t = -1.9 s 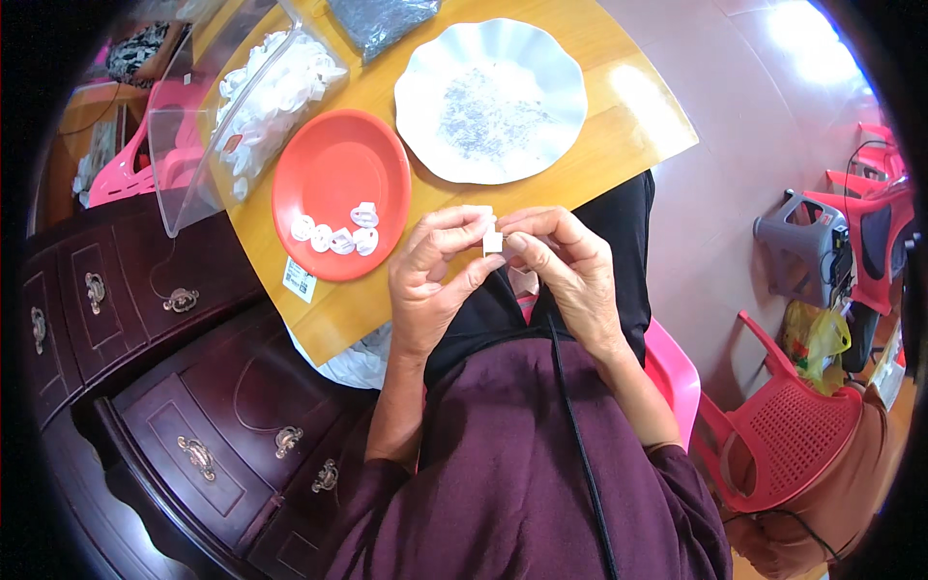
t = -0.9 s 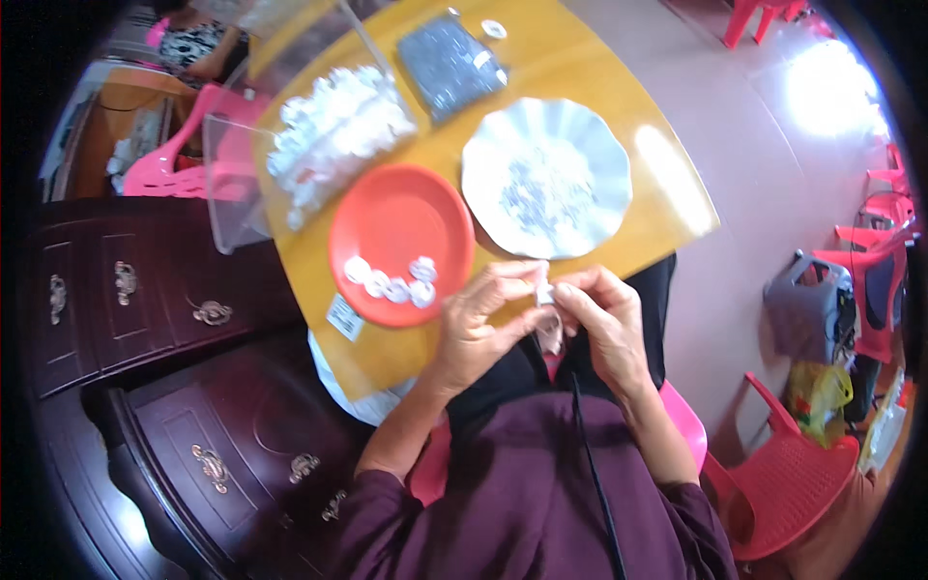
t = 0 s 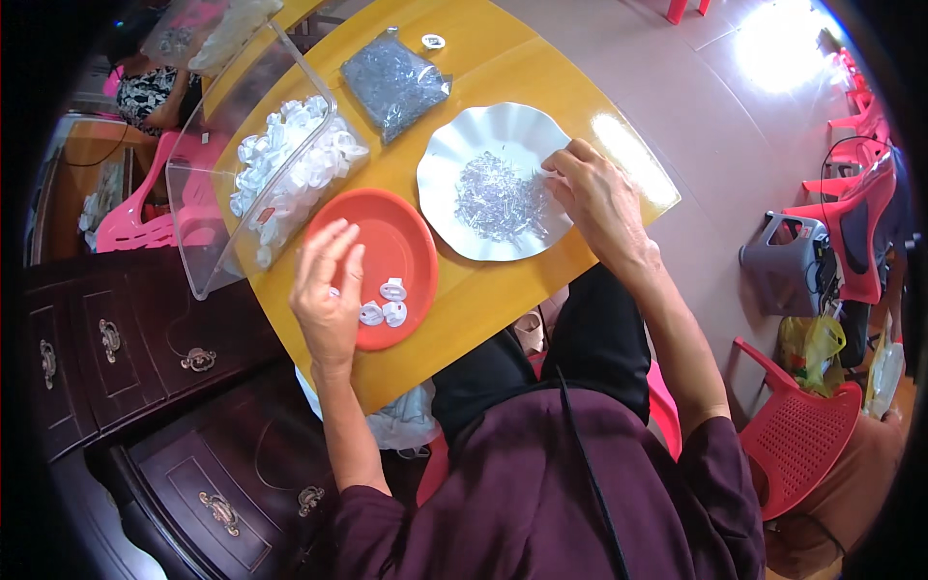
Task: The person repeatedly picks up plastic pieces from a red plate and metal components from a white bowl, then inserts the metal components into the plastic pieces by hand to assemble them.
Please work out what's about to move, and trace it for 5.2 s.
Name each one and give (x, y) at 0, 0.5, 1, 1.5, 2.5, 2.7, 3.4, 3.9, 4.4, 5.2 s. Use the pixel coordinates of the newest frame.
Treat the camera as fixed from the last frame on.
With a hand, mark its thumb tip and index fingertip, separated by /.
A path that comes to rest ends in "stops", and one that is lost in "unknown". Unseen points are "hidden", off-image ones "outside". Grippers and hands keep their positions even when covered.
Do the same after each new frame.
white round plastic piece: (393, 290) (393, 290) (393, 290) (393, 290) (393, 290) (393, 288) (381, 276) (403, 298) (427, 299) (439, 294)
small thin metal component: hidden hidden hidden hidden hidden hidden hidden (451, 280) (447, 305) (456, 302)
left hand: (355, 248)/(350, 227) (383, 298)/(378, 280) (384, 310)/(378, 290) (385, 311)/(379, 294) (385, 308)/(376, 289) (401, 299)/(387, 274) (391, 284)/(372, 255) (396, 314)/(387, 263) (431, 319)/(407, 275) (426, 307)/(417, 291)
right hand: (556, 181)/(557, 172) (546, 166)/(552, 165) (548, 165)/(552, 164) (549, 161)/(549, 157) (536, 158)/(539, 155) (528, 162)/(529, 154) (516, 185)/(515, 177) (468, 280)/(461, 262) (462, 297)/(459, 290) (469, 296)/(463, 288)

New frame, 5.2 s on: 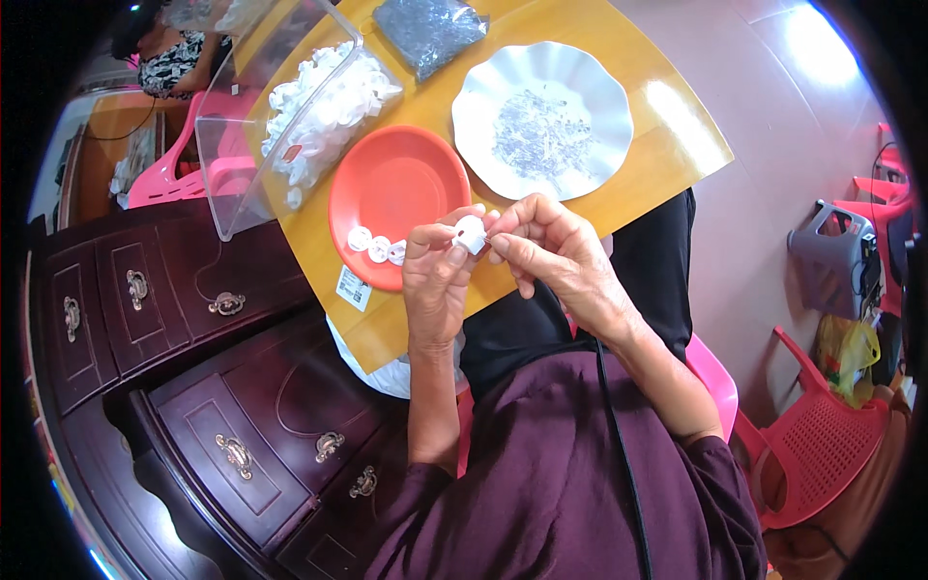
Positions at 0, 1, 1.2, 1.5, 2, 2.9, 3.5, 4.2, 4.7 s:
white round plastic piece: (470, 233) (480, 250) (483, 248) (489, 256) (479, 255) (498, 260) (279, 116) hidden hidden
left hand: (457, 248)/(447, 230) (477, 271)/(468, 258) (483, 272)/(473, 259) (489, 277)/(481, 264) (485, 278)/(471, 244) (499, 280)/(501, 262) (291, 133)/(270, 108) (345, 216)/(336, 194) (361, 252)/(350, 233)
right hand: (501, 236)/(496, 229) (508, 256)/(514, 249) (510, 255)/(517, 248) (510, 257)/(513, 249) (511, 254)/(516, 250) (514, 255)/(527, 261) (581, 105)/(583, 101) (569, 101)/(572, 98) (577, 117)/(576, 107)

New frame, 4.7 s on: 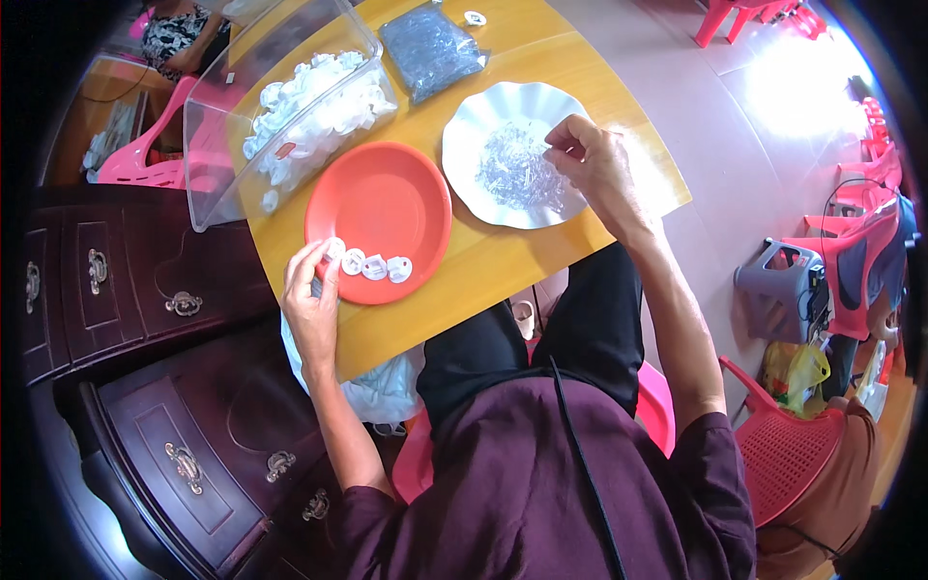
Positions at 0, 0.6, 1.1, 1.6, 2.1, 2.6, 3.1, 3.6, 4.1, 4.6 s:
white round plastic piece: (334, 249) (332, 251) (334, 241) (447, 249) (450, 252) (446, 259) (448, 258) (448, 262) (453, 262) (469, 267)
small thin metal component: hidden (483, 266) (479, 278) (462, 262) (464, 264) (460, 264) (464, 265) (463, 267) (467, 267) (480, 265)
left hand: (333, 263)/(325, 243) (335, 263)/(325, 235) (337, 255)/(326, 239) (450, 269)/(431, 255) (447, 270)/(436, 260) (448, 274)/(420, 241) (450, 277)/(424, 241) (453, 280)/(424, 243) (458, 280)/(434, 244) (465, 290)/(455, 251)
right hand: (556, 154)/(556, 145) (498, 269)/(497, 262) (488, 279)/(490, 279) (474, 263)/(475, 258) (475, 267)/(476, 262) (472, 264)/(472, 263) (475, 263)/(474, 264) (476, 266)/(474, 267) (479, 268)/(480, 269) (491, 262)/(491, 265)

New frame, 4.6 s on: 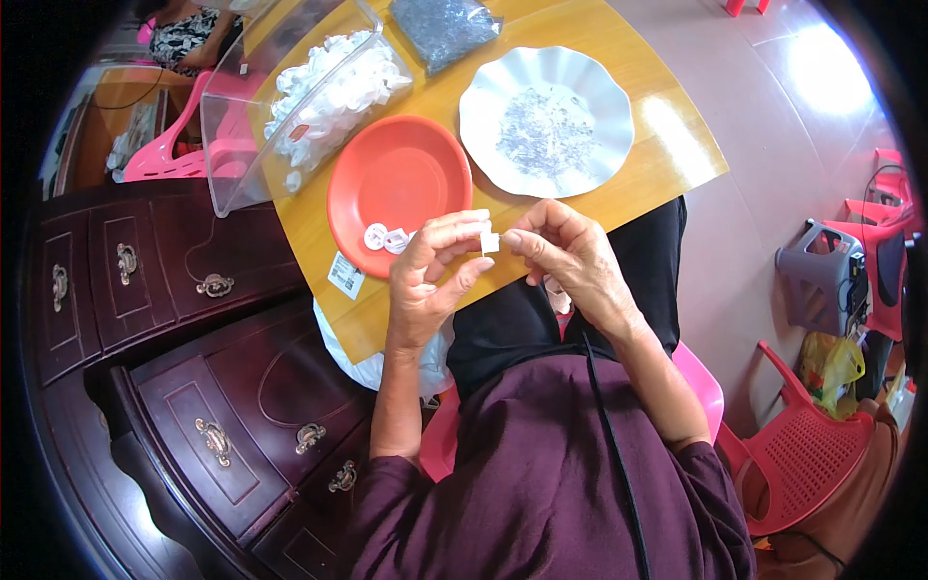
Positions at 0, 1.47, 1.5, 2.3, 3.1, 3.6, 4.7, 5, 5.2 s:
white round plastic piece: (376, 236) (376, 236) (376, 236) (377, 236) (451, 238) (476, 228) (502, 219) (510, 217) (519, 217)
small thin metal component: hidden hidden hidden hidden (488, 199) (505, 219) (524, 219) (530, 217) hidden
left hand: (487, 263)/(475, 223) (279, 109)/(265, 92) (279, 110)/(264, 92) (386, 251)/(378, 218) (461, 259)/(436, 210) (483, 251)/(462, 200) (504, 249)/(487, 198) (515, 249)/(500, 198) (523, 250)/(506, 203)
right hand: (513, 234)/(514, 237) (570, 102)/(569, 97) (568, 102)/(567, 97) (566, 95)/(561, 90) (509, 199)/(499, 195) (527, 215)/(516, 210) (539, 223)/(532, 215) (547, 218)/(538, 212) (546, 221)/(540, 216)

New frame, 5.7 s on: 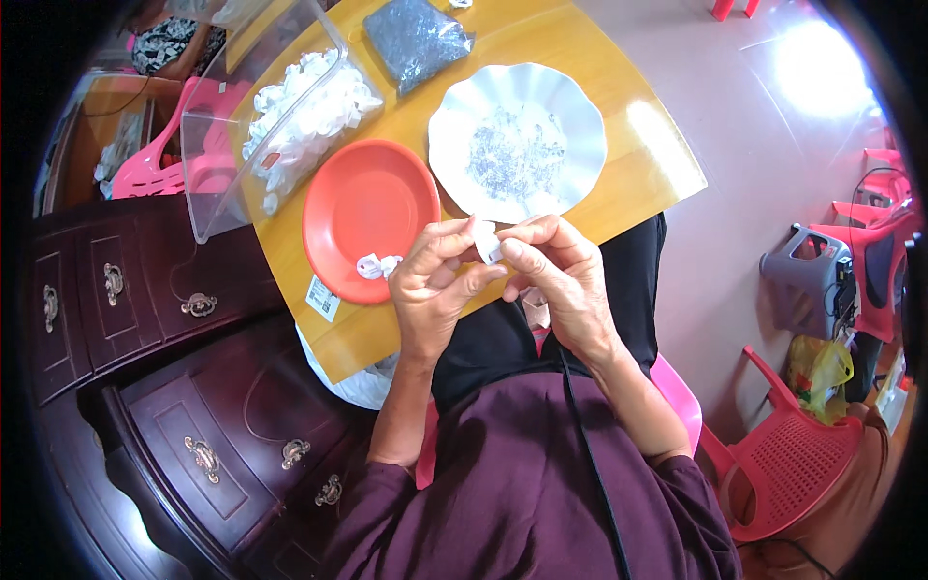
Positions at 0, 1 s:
left hand: (495, 270)/(478, 230) (365, 269)/(354, 241)
right hand: (512, 246)/(507, 243) (557, 115)/(560, 108)

